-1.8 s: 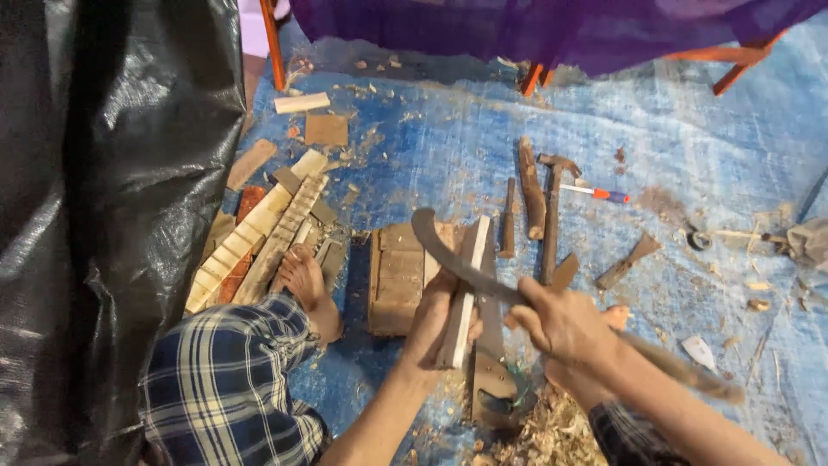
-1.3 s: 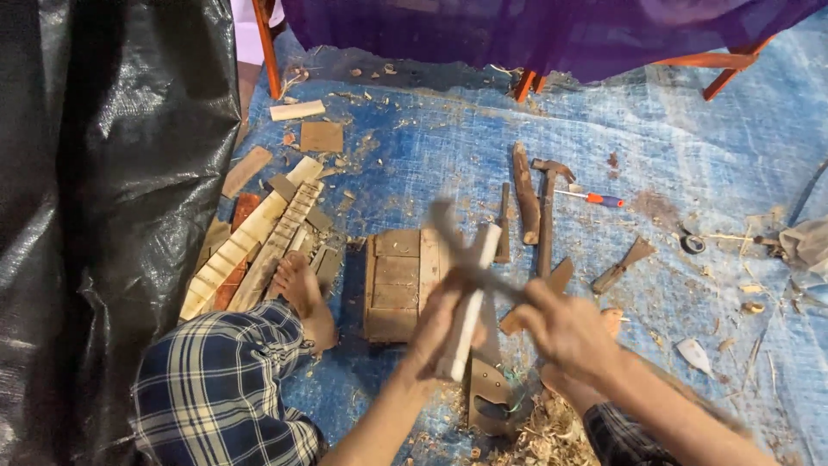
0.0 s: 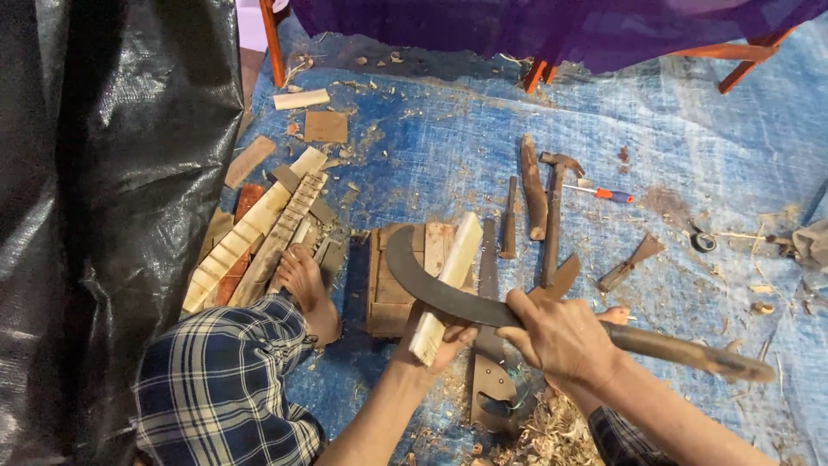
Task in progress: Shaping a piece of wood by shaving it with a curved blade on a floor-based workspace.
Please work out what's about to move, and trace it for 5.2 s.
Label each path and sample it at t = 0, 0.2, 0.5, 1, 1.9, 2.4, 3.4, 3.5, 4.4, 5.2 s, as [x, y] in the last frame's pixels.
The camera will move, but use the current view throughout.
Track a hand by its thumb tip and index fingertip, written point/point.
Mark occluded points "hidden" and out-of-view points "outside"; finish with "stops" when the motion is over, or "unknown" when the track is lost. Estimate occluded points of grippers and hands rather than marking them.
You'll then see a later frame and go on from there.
curved billhook knife with wooden handle: [489, 312] [489, 317] [482, 307] [531, 269] [526, 274] [566, 238] [536, 277] [536, 278] [535, 279] [545, 282]
pale flat wooden workpiece: [448, 282] [449, 281] [450, 282] [452, 284] [485, 288] [509, 303] [485, 286] [486, 286] [478, 282] [486, 298]
left hand: [456, 279]/[469, 280] [455, 280]/[464, 283] [456, 279]/[460, 285] [447, 257]/[469, 257] [485, 279]/[467, 238] [514, 302]/[498, 243] [493, 290]/[471, 243] [492, 292]/[471, 244] [472, 265]/[481, 241] [481, 280]/[499, 255]
right hand: [505, 319]/[521, 317] [499, 321]/[517, 320] [493, 317]/[518, 312] [540, 289]/[549, 284] [531, 289]/[547, 290] [575, 252]/[583, 275] [544, 293]/[560, 292] [543, 294]/[559, 292] [541, 296]/[557, 295] [555, 300]/[574, 307]

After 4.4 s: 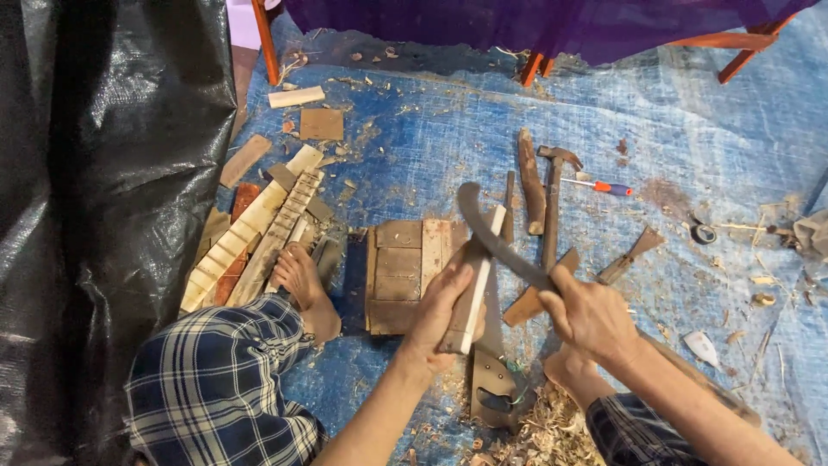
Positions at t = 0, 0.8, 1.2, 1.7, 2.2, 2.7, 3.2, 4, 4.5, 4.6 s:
curved billhook knife with wooden handle: [532, 276] [543, 279] [573, 276] [546, 271] [482, 296] [489, 280] [533, 249] [505, 262] [521, 261] [487, 279]
pale flat wooden workpiece: [475, 281] [482, 297] [452, 290] [387, 291] [433, 288] [429, 291] [428, 283] [434, 281] [429, 276] [442, 272]
left hand: [468, 263]/[477, 239] [477, 279]/[495, 253] [446, 268]/[476, 245] [386, 264]/[414, 240] [442, 265]/[470, 246] [446, 260]/[473, 232] [437, 253]/[460, 226] [441, 250]/[476, 247] [441, 243]/[468, 235] [446, 244]/[470, 255]
right hand: [539, 293]/[554, 292] [552, 298]/[572, 304] [591, 304]/[592, 337] [553, 294]/[561, 316] [494, 311]/[497, 335] [501, 302]/[502, 329] [537, 268]/[539, 290] [515, 282]/[524, 310] [523, 283]/[530, 306] [490, 301]/[491, 315]

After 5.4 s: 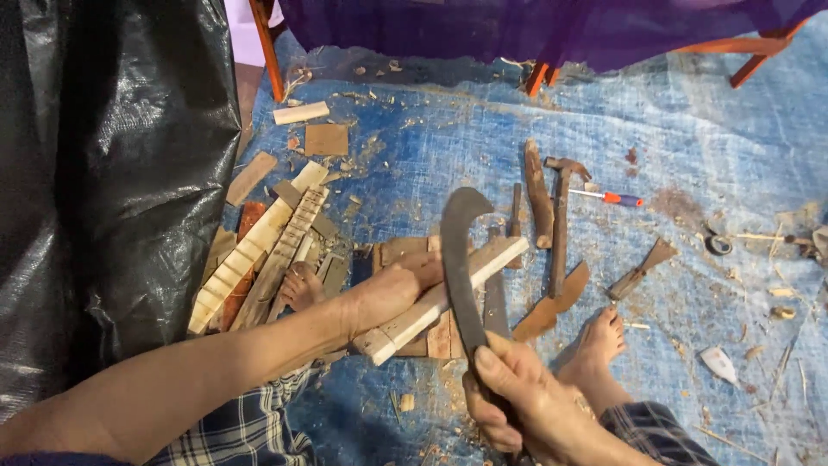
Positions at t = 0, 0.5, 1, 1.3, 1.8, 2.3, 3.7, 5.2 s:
curved billhook knife with wooden handle: [471, 331] [535, 267] [488, 313] [498, 297] [513, 282] [509, 293] [568, 266] [466, 341]
pale flat wooden workpiece: [440, 299] [436, 309] [452, 293] [447, 304] [442, 306] [440, 309] [441, 299] [465, 293]
left hand: [452, 270]/[460, 292] [447, 279]/[473, 262] [466, 260]/[484, 263] [466, 260]/[482, 242] [452, 271]/[471, 240] [451, 274]/[477, 246] [452, 261]/[486, 290] [451, 278]/[471, 315]
right hand: [479, 354]/[480, 372] [533, 284]/[533, 309] [495, 336]/[492, 347] [505, 313]/[511, 346] [519, 304]/[535, 331] [512, 317]/[508, 328] [573, 284]/[567, 310] [473, 362]/[447, 372]

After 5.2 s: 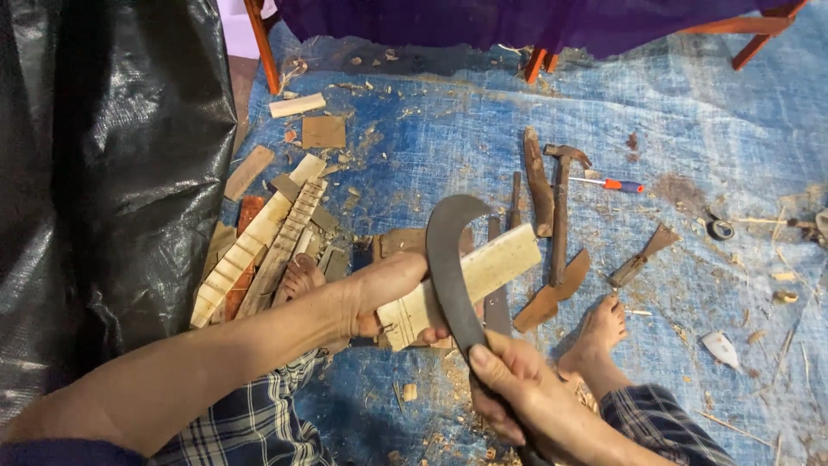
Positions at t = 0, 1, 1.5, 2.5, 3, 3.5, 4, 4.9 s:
curved billhook knife with wooden handle: [467, 330] [530, 263] [498, 294] [476, 326] [506, 299] [552, 256] [575, 260] [502, 297]
pale flat wooden workpiece: [466, 282] [440, 294] [448, 288] [447, 300] [449, 297] [448, 293] [442, 261] [456, 261]
left hand: [452, 267]/[472, 304] [449, 262]/[470, 283] [444, 258]/[468, 277] [448, 277]/[470, 297] [448, 270]/[477, 290] [441, 265]/[468, 289] [442, 238]/[463, 258] [456, 241]/[476, 261]
right hand: [475, 351]/[449, 361] [538, 280]/[536, 308] [506, 317]/[501, 338] [485, 348]/[462, 357] [517, 319]/[517, 350] [555, 273]/[563, 303] [580, 278]/[571, 305] [509, 318]/[501, 335]

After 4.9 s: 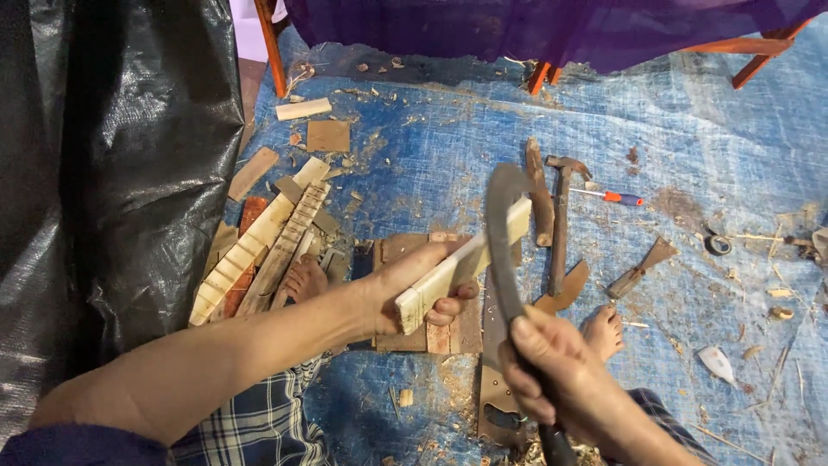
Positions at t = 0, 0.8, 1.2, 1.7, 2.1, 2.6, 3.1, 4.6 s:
curved billhook knife with wooden handle: [508, 303] [538, 279] [486, 326] [520, 303] [510, 312] [505, 310] [542, 273] [609, 268]
pale flat wooden workpiece: [463, 265] [464, 291] [459, 292] [459, 303] [464, 297] [458, 305] [446, 307] [441, 274]
left hand: [463, 246]/[483, 266] [467, 271]/[475, 303] [471, 283]/[458, 305] [464, 282]/[482, 310] [465, 287]/[473, 306] [464, 287]/[469, 316] [460, 282]/[457, 322] [450, 251]/[464, 243]
right hand: [515, 324]/[507, 340] [541, 301]/[542, 330] [493, 345]/[474, 365] [528, 328]/[531, 356] [521, 334]/[513, 357] [518, 327]/[522, 360] [547, 296]/[547, 320] [614, 285]/[610, 315]

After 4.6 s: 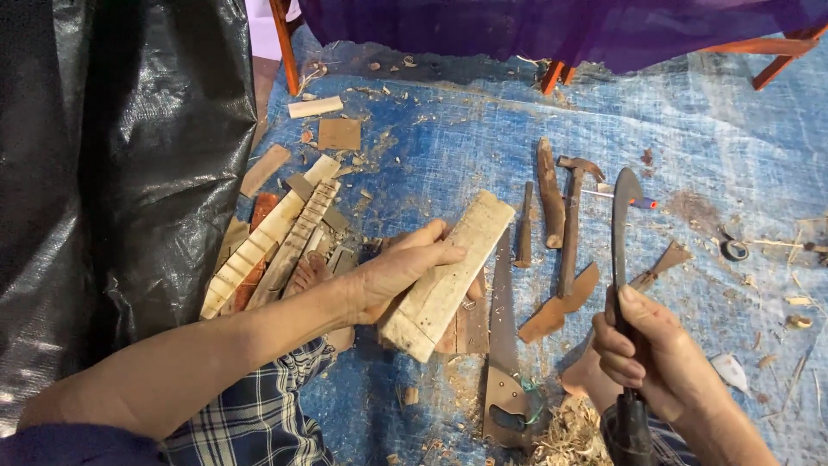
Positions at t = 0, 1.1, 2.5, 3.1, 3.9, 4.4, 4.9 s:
curved billhook knife with wooden handle: [620, 273] [602, 276] [504, 314] [636, 246] [459, 377] [505, 326] [537, 286]
pale flat wooden workpiece: [449, 276] [454, 255] [464, 301] [456, 304] [473, 289] [463, 313] [459, 308]
left hand: [458, 253]/[473, 246] [450, 223]/[464, 267] [478, 276]/[484, 312] [460, 279]/[452, 330] [472, 269]/[489, 307] [476, 285]/[447, 332] [472, 286]/[498, 306]
right hand: [624, 291]/[620, 321] [608, 293]/[602, 321] [516, 339]/[521, 370] [631, 261]/[631, 289] [466, 404]/[454, 416] [516, 352]/[502, 376] [544, 317]/[541, 338]

